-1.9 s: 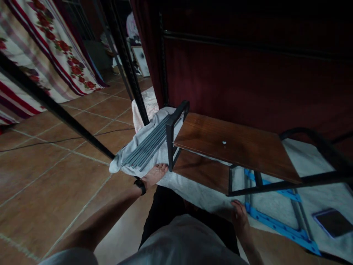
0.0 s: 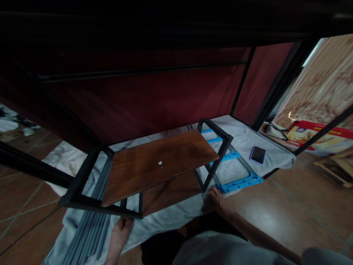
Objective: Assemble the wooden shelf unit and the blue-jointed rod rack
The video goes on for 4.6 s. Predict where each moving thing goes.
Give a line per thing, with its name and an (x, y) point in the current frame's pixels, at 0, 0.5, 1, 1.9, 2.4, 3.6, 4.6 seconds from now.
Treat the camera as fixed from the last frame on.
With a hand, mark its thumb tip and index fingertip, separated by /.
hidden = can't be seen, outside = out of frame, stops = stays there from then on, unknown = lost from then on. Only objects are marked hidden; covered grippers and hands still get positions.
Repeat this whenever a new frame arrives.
left hand: (129, 219)/(130, 219) (125, 214)/(126, 212) (94, 204)/(91, 205) (82, 201)/(83, 193) unknown

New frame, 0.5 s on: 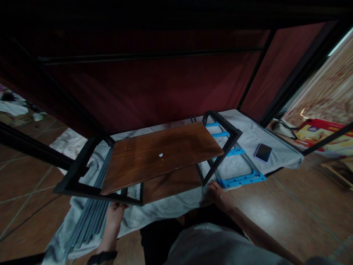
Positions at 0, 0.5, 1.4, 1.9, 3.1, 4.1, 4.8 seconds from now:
left hand: (127, 200)/(127, 198) (95, 190)/(93, 190) (81, 188)/(83, 179) unknown

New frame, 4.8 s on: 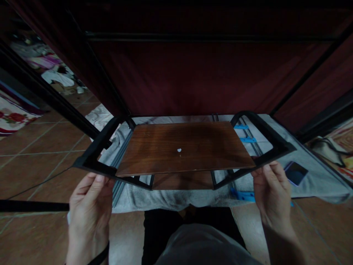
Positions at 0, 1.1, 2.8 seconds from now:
left hand: (109, 175)/(104, 175) (109, 176)/(104, 173) (151, 188)/(149, 191)
right hand: (264, 165)/(263, 163) (261, 168)/(254, 163) (217, 182)/(216, 183)

